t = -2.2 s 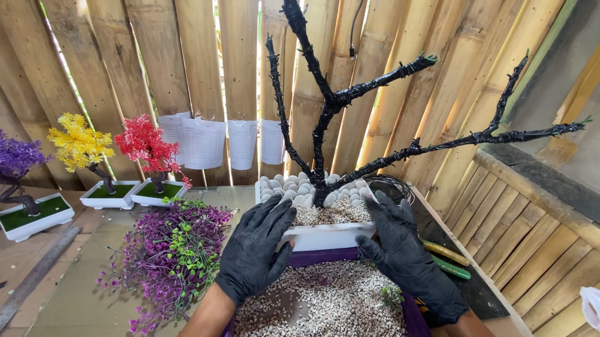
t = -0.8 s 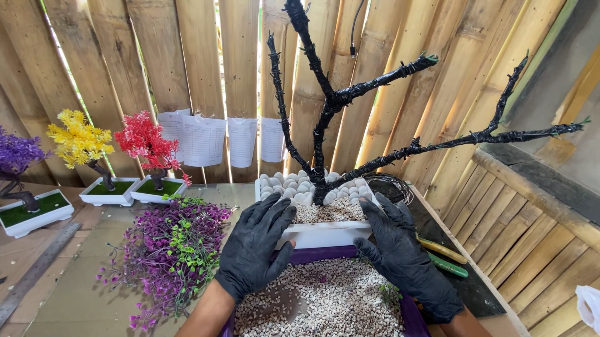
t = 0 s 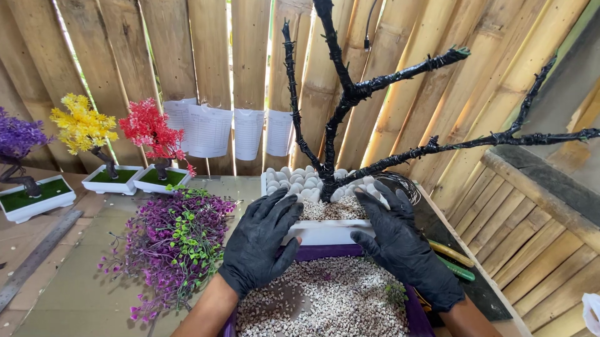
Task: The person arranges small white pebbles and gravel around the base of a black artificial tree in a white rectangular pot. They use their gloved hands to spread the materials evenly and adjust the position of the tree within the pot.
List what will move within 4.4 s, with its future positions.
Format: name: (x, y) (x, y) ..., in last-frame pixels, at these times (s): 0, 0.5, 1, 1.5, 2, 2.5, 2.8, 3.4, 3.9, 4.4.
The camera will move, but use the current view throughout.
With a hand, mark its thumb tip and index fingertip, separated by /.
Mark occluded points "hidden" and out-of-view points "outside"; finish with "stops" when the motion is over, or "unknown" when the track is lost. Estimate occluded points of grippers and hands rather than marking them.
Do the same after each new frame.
left hand: (299, 241)/(301, 206) (300, 240)/(302, 204) (299, 243)/(302, 205) (300, 243)/(303, 205) (300, 245)/(303, 205) (300, 244)/(303, 205) (300, 244)/(305, 204) (298, 241)/(303, 210) (286, 232)/(291, 198) (278, 227)/(284, 194)
right hand: (355, 233)/(358, 194) (352, 234)/(351, 198) (354, 231)/(354, 194) (352, 230)/(350, 196) (340, 242)/(344, 205) (335, 244)/(337, 206) (334, 243)/(336, 204) (324, 242)/(317, 205) (297, 253)/(300, 203) (289, 265)/(289, 210)

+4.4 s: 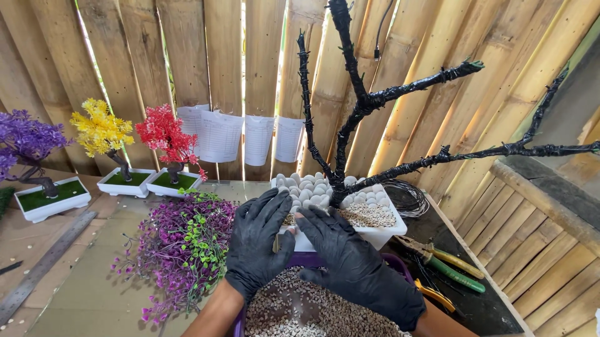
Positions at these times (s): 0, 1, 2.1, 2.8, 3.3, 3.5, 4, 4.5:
left hand: (287, 233)/(293, 201) (299, 237)/(303, 208) (303, 242)/(306, 205) (303, 243)/(305, 210) stops
right hand: (297, 272)/(298, 218) (321, 263)/(316, 217) (325, 258)/(323, 213) (307, 267)/(311, 217) (327, 265)/(330, 219) (335, 260)/(337, 216) (349, 251)/(353, 207) (354, 244)/(359, 203)

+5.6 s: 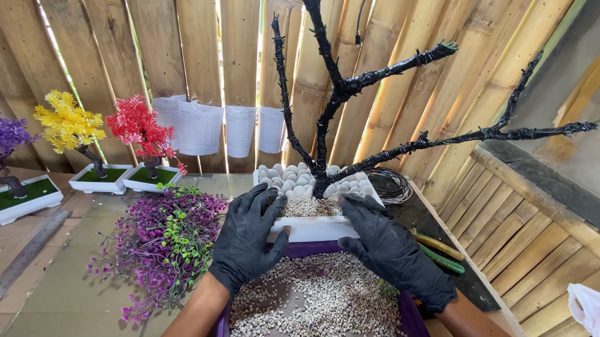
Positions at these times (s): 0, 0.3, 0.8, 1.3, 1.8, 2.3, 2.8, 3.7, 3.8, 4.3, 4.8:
right hand: (340, 240)/(340, 202) (351, 237)/(349, 198) (353, 238)/(354, 199) (343, 231)/(347, 190) (334, 239)/(334, 202) (347, 233)/(348, 199) (357, 242)/(360, 205) (336, 235)/(339, 189) (334, 233)/(338, 186) (339, 232)/(340, 194) (337, 228)/(342, 192)

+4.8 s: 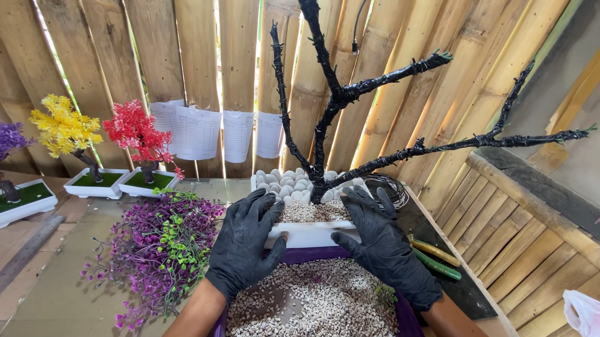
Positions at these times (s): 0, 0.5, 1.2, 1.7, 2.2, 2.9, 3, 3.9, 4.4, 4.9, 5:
handful of small gravel: hidden hidden hidden hidden hidden hidden hidden (326, 307) (287, 205) (279, 209) (279, 210)
left hand: (284, 237)/(284, 204) (284, 236)/(283, 204) (286, 234)/(279, 201) (285, 235)/(282, 207) (285, 236)/(280, 204) (280, 232)/(279, 204) (270, 223)/(272, 202) (280, 231)/(274, 199) (285, 227)/(273, 193) (283, 230)/(272, 195) (284, 229)/(269, 191)
right hand: (336, 233)/(340, 197) (336, 237)/(340, 203) (328, 239)/(327, 202) (329, 238)/(325, 202) (331, 328)/(331, 301) (305, 314)/(307, 286) (287, 329)/(279, 290) (306, 308)/(319, 306) (280, 197)/(287, 199) (282, 192)/(283, 193) (283, 193)/(282, 189)

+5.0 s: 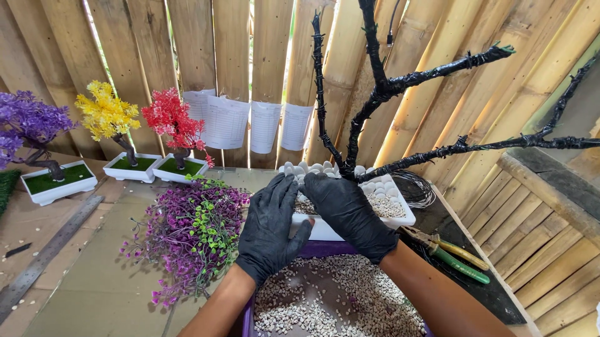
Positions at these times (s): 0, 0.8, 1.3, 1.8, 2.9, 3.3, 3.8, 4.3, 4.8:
left hand: (313, 222)/(300, 184) (311, 224)/(292, 191) (312, 223)/(291, 187) (312, 222)/(287, 180) (311, 221)/(289, 182) (310, 221)/(289, 183) (314, 222)/(289, 185) (311, 222)/(294, 182) (311, 221)/(296, 179)
right hand: (310, 187)/(310, 182) (290, 184)/(287, 170) (293, 181)/(287, 167) (339, 200)/(344, 203) (389, 148)/(384, 157) (397, 165)/(397, 164) (404, 161)/(371, 155) (408, 168)/(384, 158) (373, 218)/(372, 207)

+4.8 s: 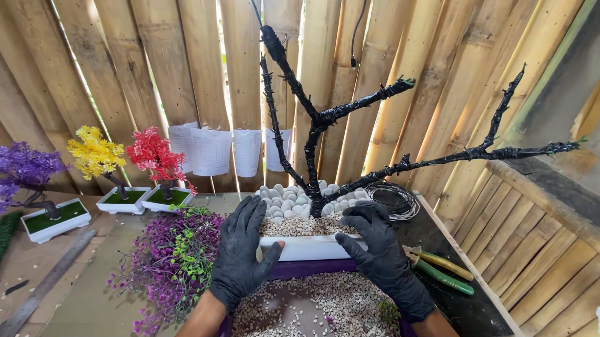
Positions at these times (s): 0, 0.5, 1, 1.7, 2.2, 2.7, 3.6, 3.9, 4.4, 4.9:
left hand: (280, 242)/(264, 203) (277, 241)/(265, 203) (281, 235)/(268, 199) (282, 236)/(279, 199) (274, 239)/(273, 205) (271, 240)/(276, 215) (277, 248)/(283, 224) (275, 249)/(280, 218) (306, 250)/(309, 216) (303, 247)/(301, 214)
right hand: (340, 236)/(340, 224) (352, 224)/(347, 218) (361, 214)/(355, 204) (363, 211)/(353, 204) stops

